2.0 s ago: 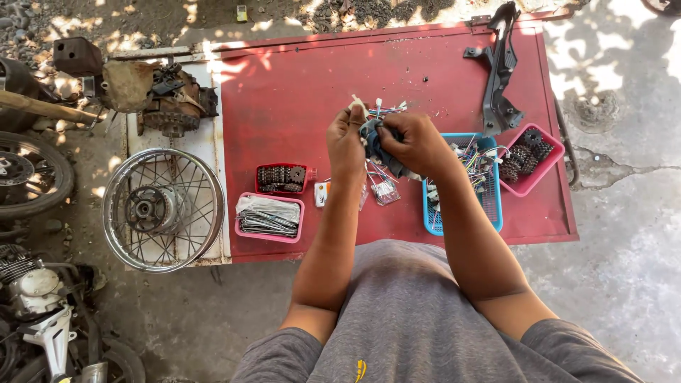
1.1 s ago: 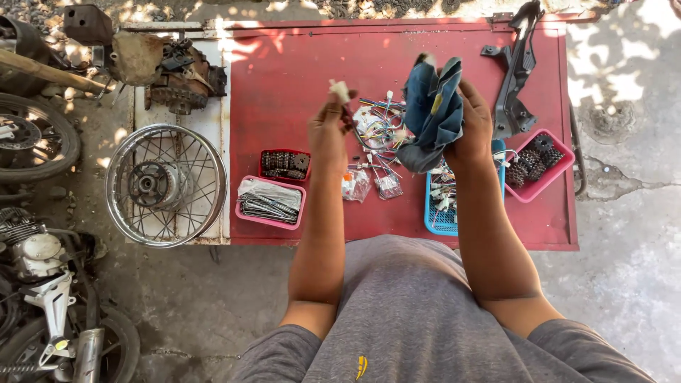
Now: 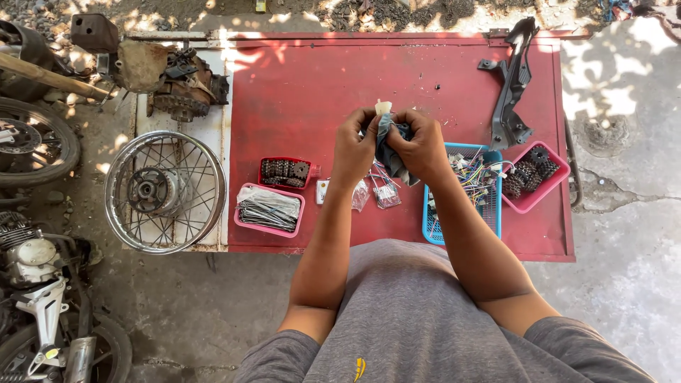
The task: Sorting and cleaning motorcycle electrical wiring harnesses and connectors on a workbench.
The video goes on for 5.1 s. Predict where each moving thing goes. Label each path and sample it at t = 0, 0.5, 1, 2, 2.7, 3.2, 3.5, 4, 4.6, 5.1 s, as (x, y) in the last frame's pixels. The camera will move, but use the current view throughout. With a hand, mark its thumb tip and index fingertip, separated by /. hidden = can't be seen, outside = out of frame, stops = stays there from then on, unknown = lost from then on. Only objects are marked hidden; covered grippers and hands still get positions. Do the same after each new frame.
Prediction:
blue cleaning rag: (390, 147) (381, 163) (394, 161) (376, 140) (380, 136) (374, 155) (377, 150) (377, 152) (375, 167) (371, 179)
wire harness with large white connector: (382, 113) (352, 112) (318, 124) (363, 110) (367, 113) (371, 124) (369, 123) (370, 132) (369, 135) (351, 148)
left hand: (382, 117)/(385, 117) (344, 104)/(357, 106) (292, 98)/(304, 101) (361, 115)/(363, 114) (362, 125)/(359, 121) (364, 125)/(366, 117) (367, 123)/(369, 119) (374, 129)/(369, 130) (369, 129)/(369, 132) (344, 125)/(351, 132)
right hand: (390, 126)/(395, 126) (376, 138)/(369, 143) (385, 157)/(384, 151) (374, 130)/(377, 120) (373, 127)/(378, 119) (376, 139)/(380, 135) (375, 136)/(379, 131) (369, 139)/(378, 140) (373, 141)/(376, 144) (363, 176)/(371, 171)

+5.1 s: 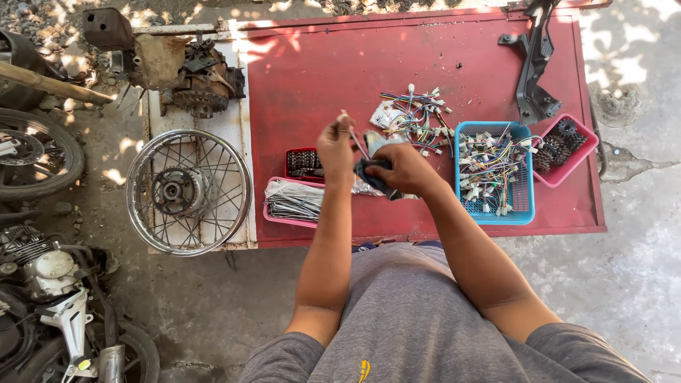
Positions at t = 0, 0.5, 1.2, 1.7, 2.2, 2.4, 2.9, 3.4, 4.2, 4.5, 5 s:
blue cleaning rag: (379, 172) (382, 187) (409, 160) (485, 142) (514, 123) (535, 117) (549, 115) (581, 97) (581, 105) (583, 107) (538, 155)
wire harness with large white connector: (356, 141) (345, 146) (376, 116) (413, 123) (488, 123) (497, 120) (526, 110) (545, 91) (538, 88) (535, 95) (499, 150)
left hand: (347, 118)/(355, 124) (312, 114)/(321, 116) (346, 115)/(340, 108) (403, 113)/(407, 105) (496, 115)/(495, 115) (494, 119)/(491, 113) (530, 108)/(524, 121) (536, 96)/(532, 109) (514, 96)/(503, 101) (514, 118)/(504, 114) (479, 165)/(468, 162)
right hand: (371, 170)/(378, 165) (374, 186)/(381, 176) (414, 147)/(422, 136) (507, 125)/(493, 117) (519, 111)/(511, 114) (543, 101)/(537, 105) (542, 106)/(542, 100) (594, 72)/(584, 87) (591, 81)/(584, 87) (591, 82)/(586, 88) (536, 137)/(539, 146)

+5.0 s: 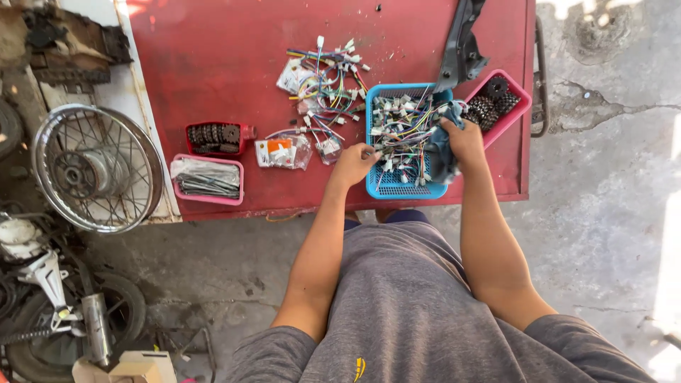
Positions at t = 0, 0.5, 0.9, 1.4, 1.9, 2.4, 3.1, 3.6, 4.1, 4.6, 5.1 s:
blue cleaning rag: (444, 143) (362, 167) (360, 174) (351, 170) (358, 126) (350, 146) (378, 173) (363, 183) (326, 172) (299, 164) (282, 175)
short wire harness with small white connector: hidden (320, 139) (327, 157) (334, 159) (323, 127) (338, 135) (361, 164) (338, 167) (297, 161) (275, 142) (241, 136)
left hand: (378, 155)/(371, 149) (352, 159)/(354, 161) (338, 172)/(337, 168) (340, 158)/(341, 156) (317, 117)/(322, 121) (340, 142)/(339, 140) (346, 152)/(348, 144) (349, 175)/(349, 166) (299, 160)/(303, 152) (271, 154)/(273, 149) (205, 124)/(220, 120)
right hand: (443, 122)/(448, 131) (371, 153)/(360, 159) (359, 169)/(359, 159) (342, 164)/(342, 155) (383, 114)/(371, 110) (348, 130)/(343, 125) (373, 159)/(370, 158) (360, 193)/(364, 151) (317, 167)/(314, 160) (290, 156)/(289, 153) (272, 167)/(275, 163)

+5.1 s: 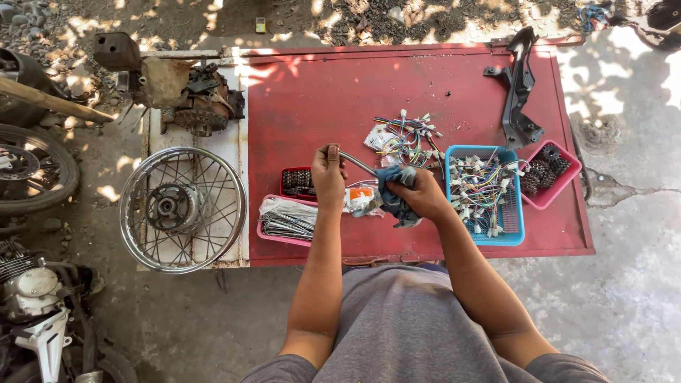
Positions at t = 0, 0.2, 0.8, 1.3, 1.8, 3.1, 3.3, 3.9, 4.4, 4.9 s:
blue cleaning rag: (396, 194) (397, 188) (412, 169) (422, 170) (425, 187) (473, 163) (446, 167) (408, 166) (402, 183) (467, 171)
short wire harness with small white connector: (356, 163) (360, 154) (341, 145) (412, 173) (405, 167) (399, 155) (432, 155) (418, 147) (421, 151) (453, 160)
left hand: (333, 146)/(341, 148) (354, 150)/(355, 144) (340, 141)/(343, 136) (416, 176)/(417, 173) (413, 166)/(411, 163) (377, 165)/(379, 168) (405, 165)/(405, 166) (410, 174)/(407, 171) (405, 183)/(404, 178) (432, 184)/(431, 178)
right hand: (389, 185)/(389, 183) (392, 178)/(390, 175) (430, 153)/(426, 148) (432, 156)/(426, 157) (416, 179)/(418, 185) (481, 140)/(471, 147) (457, 150)/(449, 157) (431, 158)/(407, 161) (410, 166)/(406, 169) (502, 154)/(493, 151)

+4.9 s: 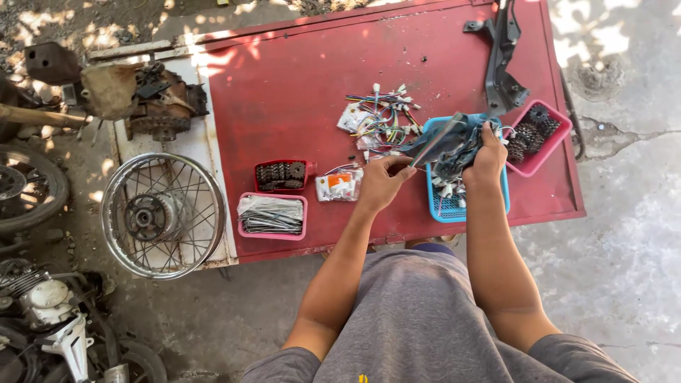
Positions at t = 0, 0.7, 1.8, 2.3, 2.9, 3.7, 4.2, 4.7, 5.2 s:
blue cleaning rag: (451, 147) (545, 124) (387, 191) (368, 171) (378, 130) (413, 107) (414, 109) (441, 100) (439, 111)
short wire harness with small white connector: (434, 141) (465, 155) hidden hidden hidden hidden hidden hidden hidden
red and blue wire harness with white connector: hidden hidden (375, 186) (360, 175) (406, 121) (442, 101) (426, 112) (448, 115) (459, 100)
left hand: (413, 170)/(412, 162) (458, 166)/(453, 164) (368, 191)/(369, 189) (350, 173)/(354, 173) (384, 141)/(394, 147) (422, 117)/(426, 116) (416, 130)/(411, 128) (439, 132)/(421, 118) (443, 126)/(426, 115)
right hand: (488, 126)/(478, 123) (587, 111)/(566, 96) (374, 187)/(374, 181) (364, 178)/(358, 173) (389, 131)/(391, 141) (432, 105)/(425, 106) (447, 88)/(436, 90) (474, 85)/(466, 95) (457, 102)/(448, 103)

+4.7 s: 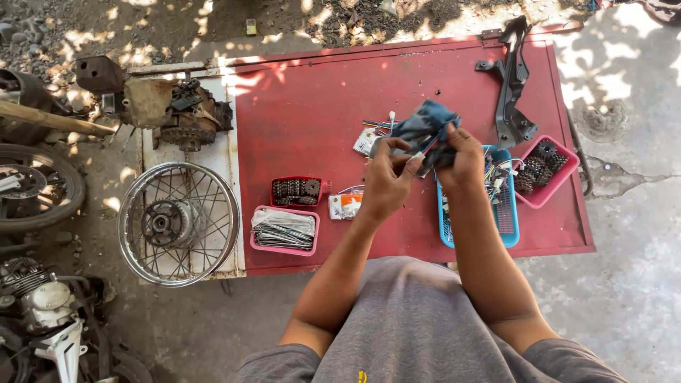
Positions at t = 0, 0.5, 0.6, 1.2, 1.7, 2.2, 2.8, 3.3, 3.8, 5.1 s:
blue cleaning rag: (426, 135) (423, 143) (430, 140) (414, 153) (416, 152) (402, 150) (420, 156) (407, 155) (457, 172) (453, 157)
red and blue wire harness with white connector: (429, 146) (437, 134) (437, 139) (380, 142) (382, 145) (413, 153) (423, 159) (409, 158) (429, 155) hidden
left hand: (419, 157)/(405, 146) (422, 152)/(409, 144) (425, 155)/(412, 148) (387, 145)/(387, 133) (385, 153)/(392, 151) (412, 163)/(416, 172) (415, 165)/(415, 183) (408, 162)/(413, 164) (440, 158)/(436, 159) (412, 161)/(415, 152)
right hand: (452, 124)/(446, 132) (438, 136)/(430, 137) (451, 130)/(443, 131) (428, 139)/(423, 143) (439, 131)/(423, 130) (425, 141)/(413, 144) (443, 135)/(421, 139) (416, 152)/(408, 150) (473, 144)/(464, 142) (485, 123)/(475, 120)

